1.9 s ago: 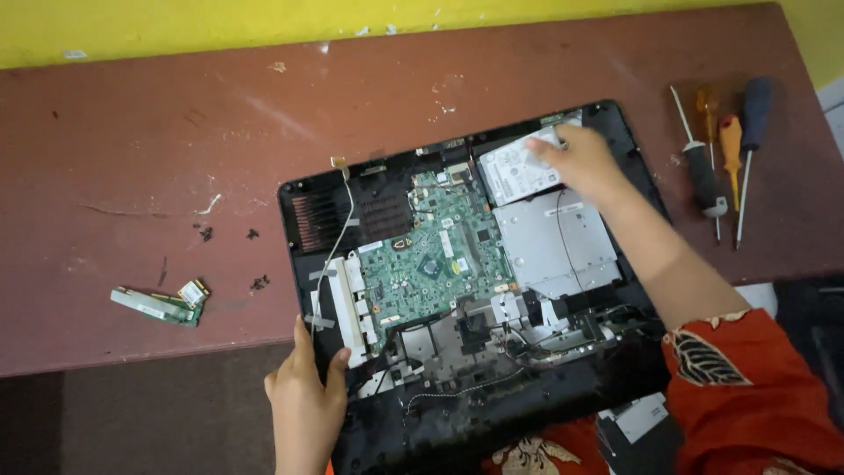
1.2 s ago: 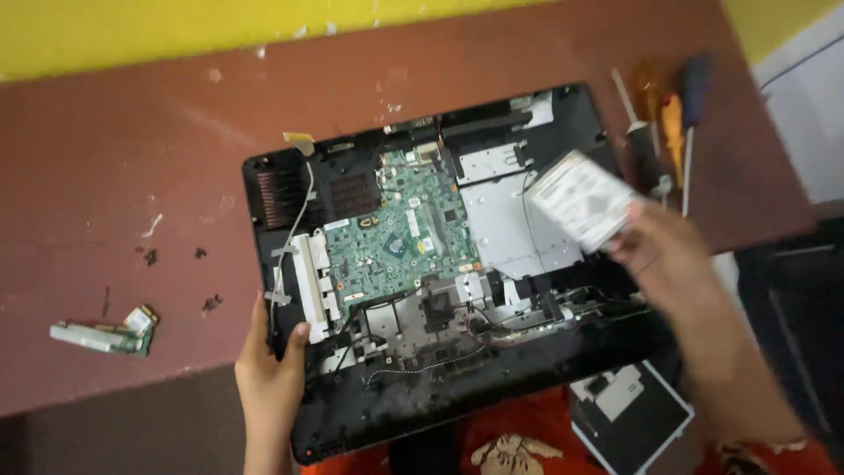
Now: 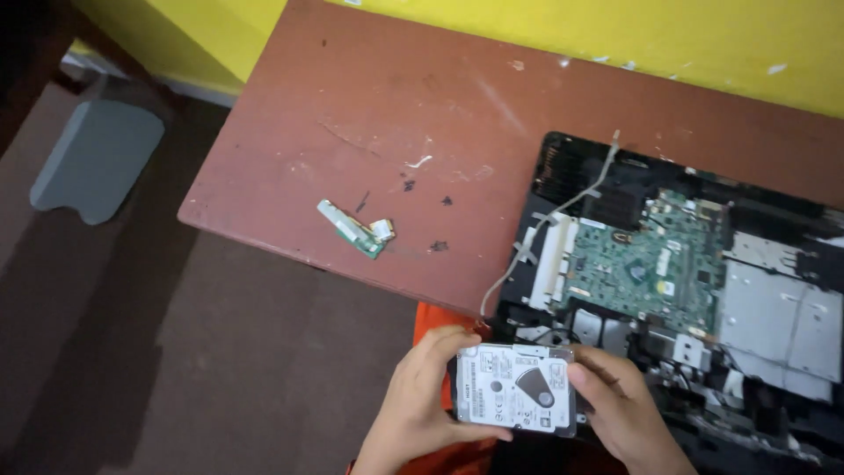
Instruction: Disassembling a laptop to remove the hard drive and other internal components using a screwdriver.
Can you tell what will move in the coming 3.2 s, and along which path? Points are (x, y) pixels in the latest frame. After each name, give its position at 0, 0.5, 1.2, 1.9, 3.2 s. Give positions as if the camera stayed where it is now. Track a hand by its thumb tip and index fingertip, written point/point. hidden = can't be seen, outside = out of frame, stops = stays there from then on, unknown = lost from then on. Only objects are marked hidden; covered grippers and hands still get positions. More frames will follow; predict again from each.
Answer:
black opened laptop chassis: (686, 317) (686, 317) (686, 317) (686, 317) (667, 335)
hard drive with white label: (517, 388) (440, 352) (480, 355) (525, 389) outside
left hand: (508, 439)/(479, 338) (458, 401)/(423, 321) (484, 402)/(449, 329) (519, 443)/(485, 349) outside
right hand: (571, 362)/(548, 362) (501, 363)/(494, 331) (545, 369)/(538, 333) (574, 395)/(558, 371) outside

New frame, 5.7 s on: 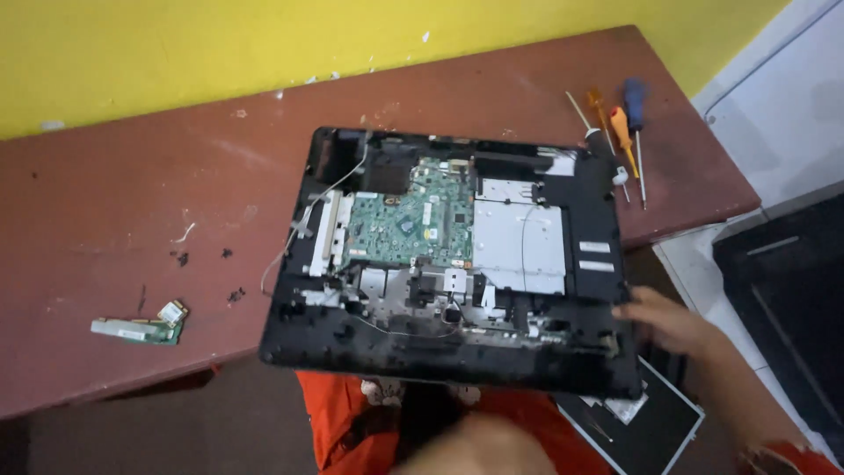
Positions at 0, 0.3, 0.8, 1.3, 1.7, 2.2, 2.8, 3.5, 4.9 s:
black opened laptop chassis: (455, 261) (449, 266) (457, 263) (454, 250) (452, 249) (458, 243) (468, 243) (519, 278) (446, 253)
silver optical drive: (520, 241) (520, 241) (516, 272) (517, 276) (528, 290) (532, 301) (644, 395) outside (610, 440)
right hand: (617, 315)/(602, 317) (574, 380)/(557, 363) (555, 372)/(564, 370) (575, 340)/(556, 340) (583, 324)/(564, 331) (611, 336)/(580, 329) (720, 427)/(699, 411) outside (572, 437)/(584, 422)

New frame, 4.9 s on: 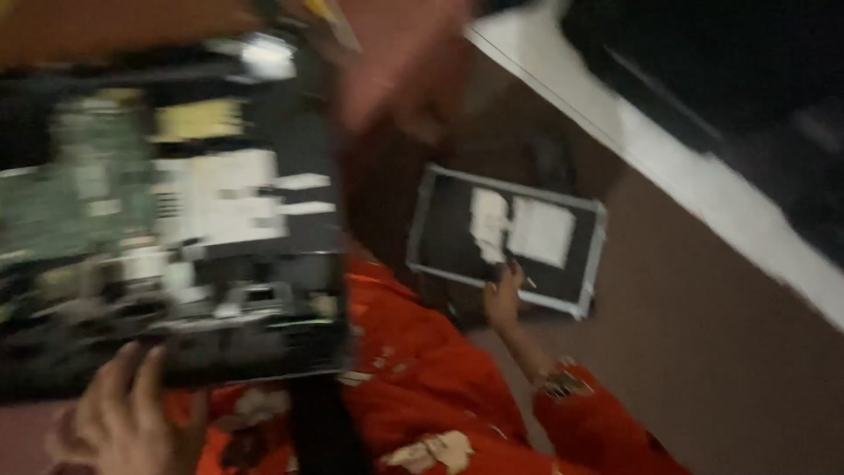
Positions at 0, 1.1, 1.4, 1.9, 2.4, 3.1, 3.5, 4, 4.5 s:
black opened laptop chassis: (152, 218) (191, 258) (204, 265) (209, 269) (157, 288) (219, 254) (204, 260) (193, 260) (119, 301)
left hand: (212, 384)/(155, 353) outside outside outside outside outside outside outside outside
right hand: (489, 281)/(495, 262) (259, 171)/(248, 136) (255, 176)/(240, 137) (271, 161)/(262, 128) (270, 56)/(288, 55) (240, 119)/(226, 91) (245, 118)/(227, 93) (233, 127)/(195, 102) (159, 255)/(154, 264)

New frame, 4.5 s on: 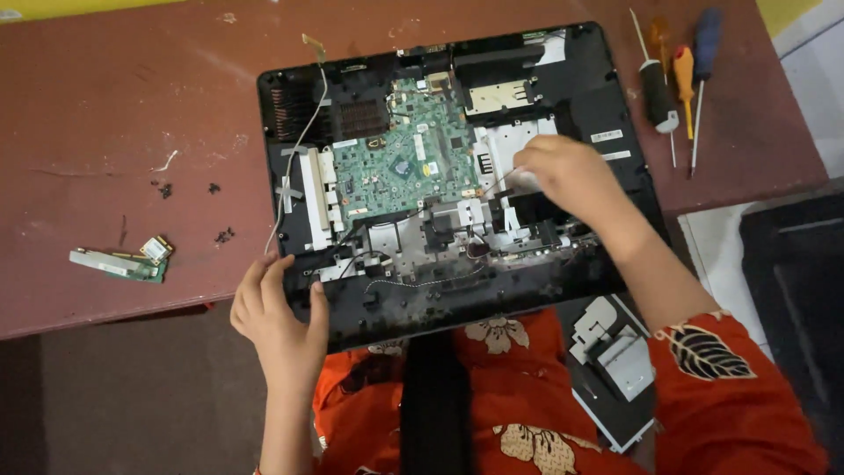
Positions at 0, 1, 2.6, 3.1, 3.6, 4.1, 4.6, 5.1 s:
orange screwdriver with red cap: (684, 80) (684, 80) (684, 80) (684, 80) (718, 71) (544, 284) (421, 371) (439, 374)
left hand: (314, 286)/(293, 262) (298, 259)/(268, 231) (342, 248)/(299, 214) unknown
right hand: (528, 172)/(517, 176) (553, 127)/(538, 98) (612, 135)/(612, 108) (717, 74)/(720, 70) (703, 78)/(725, 74) (542, 278)/(505, 249) (432, 380)/(420, 371) (449, 385)/(447, 362)

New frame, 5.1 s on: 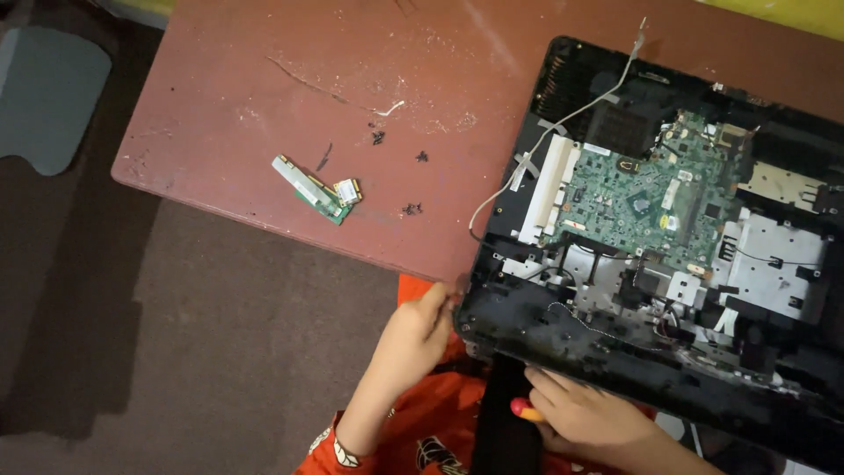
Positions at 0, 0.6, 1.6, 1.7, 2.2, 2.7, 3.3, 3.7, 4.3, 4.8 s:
orange screwdriver with red cap: (530, 412) (534, 417) (525, 414) (537, 418) (732, 420) (684, 356) (691, 387) (730, 432) (644, 337) (644, 337)
narrow green and grey circuit board: (306, 186) (306, 186) (295, 170) (336, 169) (671, 346) (626, 317) (628, 325) (690, 349) (606, 312) (607, 311)
left hand: (449, 305)/(460, 302) (453, 295)/(450, 282) (285, 177)/(286, 161) (326, 189)/(325, 171) (658, 357)/(677, 334) (596, 316)/(596, 252) (601, 348)/(602, 317) (676, 356)/(693, 345) (517, 284)/(526, 261) (625, 416)/(635, 365)
right hand: (536, 429)/(539, 403) (541, 428)/(535, 407) (534, 432)/(515, 411) (544, 433)/(523, 421) (679, 419)/(683, 352) (682, 354)/(667, 315) (648, 359)/(656, 337) (701, 374)/(691, 361) (642, 335)/(635, 312) (648, 326)/(631, 307)

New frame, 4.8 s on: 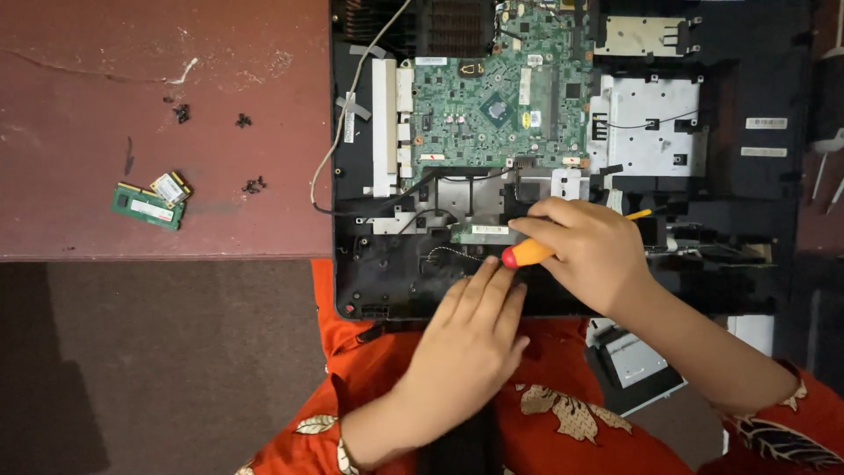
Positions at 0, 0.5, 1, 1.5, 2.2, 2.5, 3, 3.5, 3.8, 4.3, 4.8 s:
orange screwdriver with red cap: (535, 249) (535, 248) (758, 228) (433, 144) (250, 74) (279, 73) (282, 85) (317, 95) (368, 122) (514, 321) (572, 345)
left hand: (526, 340)/(521, 288) (531, 327)/(519, 259) (530, 319)/(519, 250) (513, 291)/(521, 248) (469, 322)/(472, 314) (192, 152)/(189, 140) (209, 141)/(212, 151) (217, 124)/(217, 133) (221, 181)/(224, 181) (324, 291)/(320, 294) (371, 326)/(368, 332)
right hand: (539, 236)/(515, 223) (531, 242)/(514, 219) (810, 248)/(763, 177) (462, 158)/(490, 114) (272, 70)/(273, 42) (297, 60)/(298, 36) (304, 81)/(303, 55) (345, 91)/(339, 64) (401, 109)/(392, 78) (569, 359)/(600, 291) (646, 374)/(673, 323)

